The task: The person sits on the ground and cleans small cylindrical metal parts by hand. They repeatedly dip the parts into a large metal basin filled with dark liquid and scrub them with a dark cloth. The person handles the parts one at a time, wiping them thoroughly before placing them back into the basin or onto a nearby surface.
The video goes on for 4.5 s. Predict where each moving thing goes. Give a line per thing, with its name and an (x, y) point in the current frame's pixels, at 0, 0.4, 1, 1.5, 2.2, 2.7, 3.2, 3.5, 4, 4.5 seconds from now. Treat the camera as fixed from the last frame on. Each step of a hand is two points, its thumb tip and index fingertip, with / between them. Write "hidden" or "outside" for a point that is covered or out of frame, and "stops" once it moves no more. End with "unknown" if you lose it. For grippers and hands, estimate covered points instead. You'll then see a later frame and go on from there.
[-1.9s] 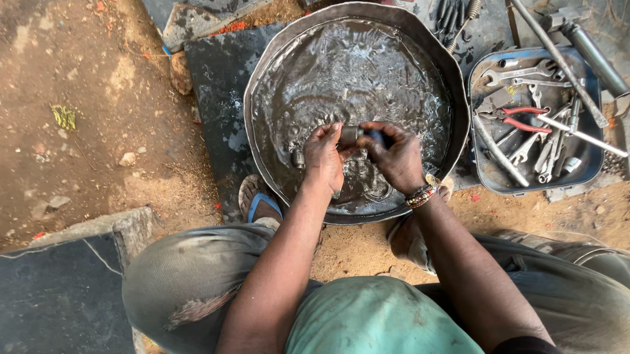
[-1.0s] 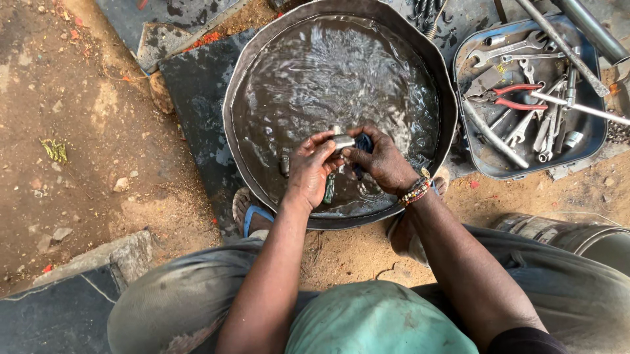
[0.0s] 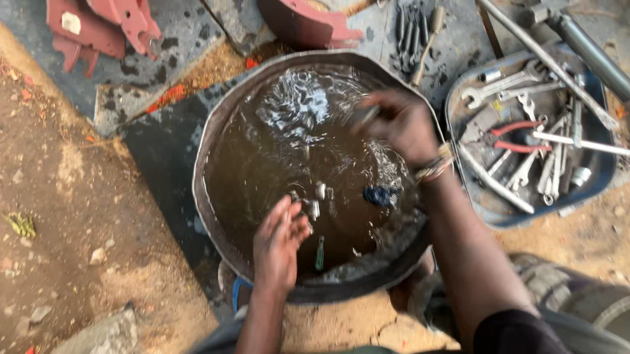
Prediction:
dark blue cloth: (380, 197) (380, 197) (380, 197) (364, 200) (329, 208) (326, 240) (351, 262) (335, 326) (331, 334) (359, 265)
cylindrical metal part: (364, 118) (395, 27) (390, 37) stops
cylindrical metal part: (306, 152) (306, 152) (304, 187) (302, 217) (310, 205) (321, 203) (335, 202) (330, 192) (357, 216) (338, 187)
left hand: (284, 216)/(286, 199) (278, 226)/(279, 220) (284, 227)/(285, 221) (276, 220)/(288, 210) (285, 217)/(296, 219) (306, 234)/(319, 238) (329, 268)/(321, 265) (307, 239)/(313, 243) (321, 265)/(327, 274) (333, 260)/(320, 242)
right hand: (362, 123)/(362, 102) (393, 37)/(398, 17) (300, 161)/(291, 144) (364, 187)/(367, 182) (334, 217)/(326, 190) (324, 230)/(332, 221) (364, 223)/(341, 218) (339, 307)/(339, 255) (340, 304)/(345, 281) (369, 230)/(365, 221)

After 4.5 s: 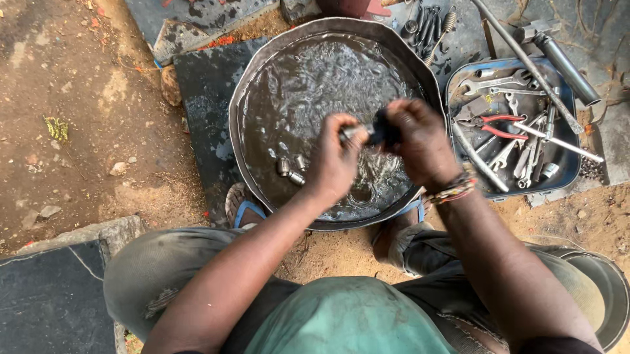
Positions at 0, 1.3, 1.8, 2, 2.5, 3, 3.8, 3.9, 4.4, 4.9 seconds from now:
dark blue cloth: (385, 131) (372, 157) (392, 176) (388, 144) (382, 132) (370, 154) (378, 115) (363, 109) (366, 114) (375, 128)
cylindrical metal part: (354, 134) hidden hidden (372, 156) (370, 145) (358, 157) (335, 141) (334, 137) (341, 133) (343, 132)
left hand: (362, 138)/(352, 129) (360, 134)/(358, 140) (396, 175)/(380, 161) (373, 142)/(366, 143) (359, 130)/(367, 136) (362, 164)/(368, 147) (346, 152)/(337, 134) (344, 147)/(338, 125) (352, 141)/(345, 127) (360, 139)/(351, 126)
right hand: (393, 114)/(390, 109) (378, 130)/(368, 142) (379, 153)/(365, 160) (381, 123)/(377, 123) (391, 111)/(385, 129) (367, 135)/(368, 147) (370, 118)/(368, 109) (364, 109)/(357, 100) (339, 109)/(344, 97) (380, 107)/(375, 107)

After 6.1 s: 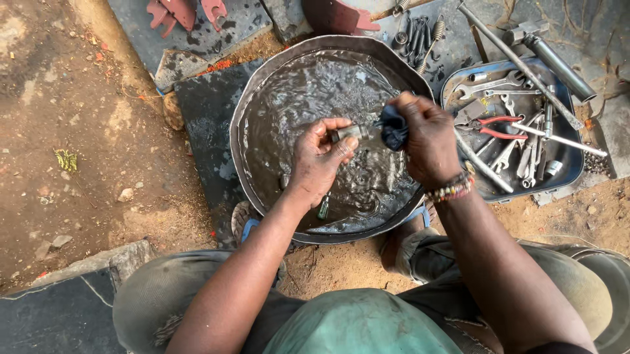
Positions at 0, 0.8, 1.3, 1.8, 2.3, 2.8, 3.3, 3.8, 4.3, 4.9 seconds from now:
dark blue cloth: (394, 127) (379, 160) (381, 136) (374, 136) (379, 131) (385, 152) (348, 161) (347, 160) (360, 153) (359, 137)
cylindrical metal part: (345, 134) (366, 152) (361, 135) (362, 164) (357, 156) (370, 147) (359, 144) (350, 142) (350, 154) (346, 155)
left hand: (354, 139)/(350, 124) (373, 163)/(368, 142) (366, 144)/(364, 128) (368, 174)/(367, 150) (363, 164)/(361, 147) (377, 165)/(377, 140) (332, 133)/(351, 136) (335, 137)/(352, 139) (346, 134)/(351, 134) (339, 132)/(350, 133)
right hand: (400, 99)/(389, 105) (377, 128)/(368, 147) (393, 110)/(377, 120) (361, 128)/(356, 131) (359, 136)/(363, 142) (390, 122)/(378, 134) (338, 169)/(351, 147) (340, 156)/(354, 156) (370, 125)/(375, 135) (363, 119)/(369, 135)

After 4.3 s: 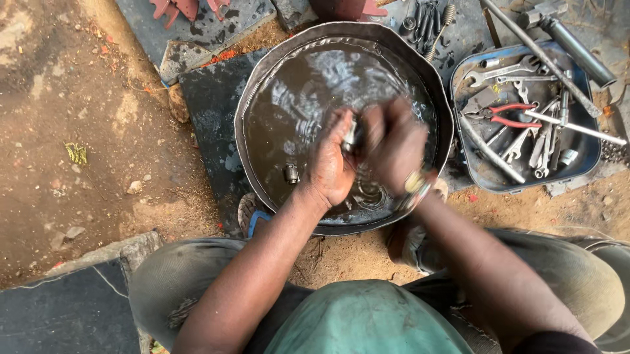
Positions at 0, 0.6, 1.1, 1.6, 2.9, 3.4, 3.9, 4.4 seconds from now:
dark blue cloth: (362, 135) (360, 118) (346, 143) (340, 149) (372, 137) (366, 146) hidden hidden
cylindrical metal part: (350, 136) (348, 137) (338, 129) (335, 130) (338, 130) (336, 138) (355, 130) (368, 135)
left hand: (345, 115)/(352, 115) (339, 114)/(350, 114) (330, 106)/(342, 116) (311, 106)/(335, 125) (326, 109)/(344, 107) (353, 136)/(346, 125) (367, 133)/(360, 119) (376, 138)/(369, 123)
right hand: (371, 104)/(377, 115) (362, 98)/(370, 115) (351, 125)/(359, 136) (344, 137)/(354, 144) (375, 122)/(377, 119) (361, 143)/(361, 132) (371, 120)/(360, 122) (380, 116)/(376, 131)

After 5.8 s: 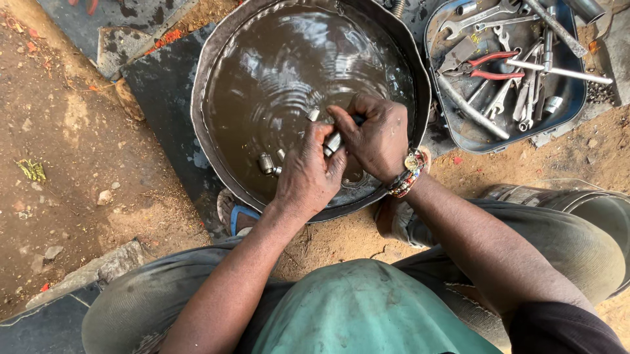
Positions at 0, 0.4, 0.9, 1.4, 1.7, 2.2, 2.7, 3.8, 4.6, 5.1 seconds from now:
dark blue cloth: (356, 120) (362, 120) (368, 121) (373, 121) (373, 121) (373, 121) (373, 121) hidden (312, 146) (314, 124)
cylindrical metal part: (333, 144) (311, 136) (298, 120) (364, 36) (388, 6) outside stops
cylindrical metal part: (313, 114) (313, 114) (313, 114) (313, 114) (313, 114) (313, 114) hidden (288, 143) hidden hidden
left hand: (343, 151)/(331, 131) (299, 120)/(314, 138) (288, 105)/(305, 123) (312, 112)/(313, 111) (291, 140)/(295, 140) (277, 157)/(282, 160) (272, 148)/(274, 150) (270, 116)/(275, 122) (305, 111)/(323, 134) (294, 102)/(299, 108)
right hand: (333, 106)/(349, 122) (316, 141)/(327, 137) (347, 131)/(345, 98) (366, 60)/(370, 60) (425, 4)/outside outside (324, 124)/(304, 114) (356, 145)/(331, 130) (328, 147)/(313, 130) (321, 99)/(327, 101)

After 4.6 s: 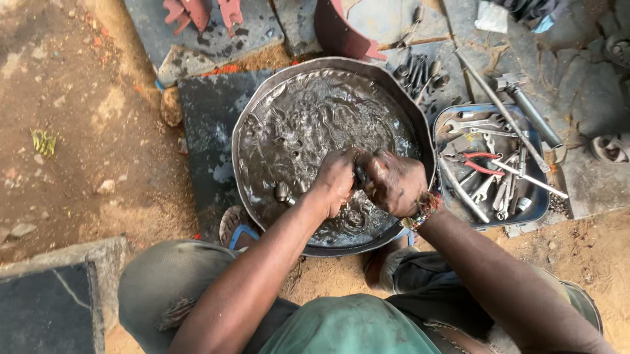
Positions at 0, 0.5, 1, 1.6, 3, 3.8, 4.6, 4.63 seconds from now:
dark blue cloth: (360, 173) (374, 154) (377, 157) (394, 156) (425, 129) (398, 152) (398, 146) (397, 146)
cylindrical metal part: hidden hidden hidden (378, 154) (361, 137) hidden (378, 153) (377, 153)
left hand: (354, 145)/(363, 168) (361, 133)/(359, 139) (372, 148)/(367, 146) (392, 165)/(386, 144) (383, 148)/(383, 121) (374, 138)/(372, 155) (397, 164)/(386, 144) (393, 159)/(383, 144)
right hand: (367, 179)/(360, 161) (382, 137)/(383, 140) (381, 142)/(372, 157) (392, 134)/(382, 146) (432, 111)/(422, 125) (397, 134)/(398, 141) (396, 132)/(388, 150) (395, 131)/(392, 149)

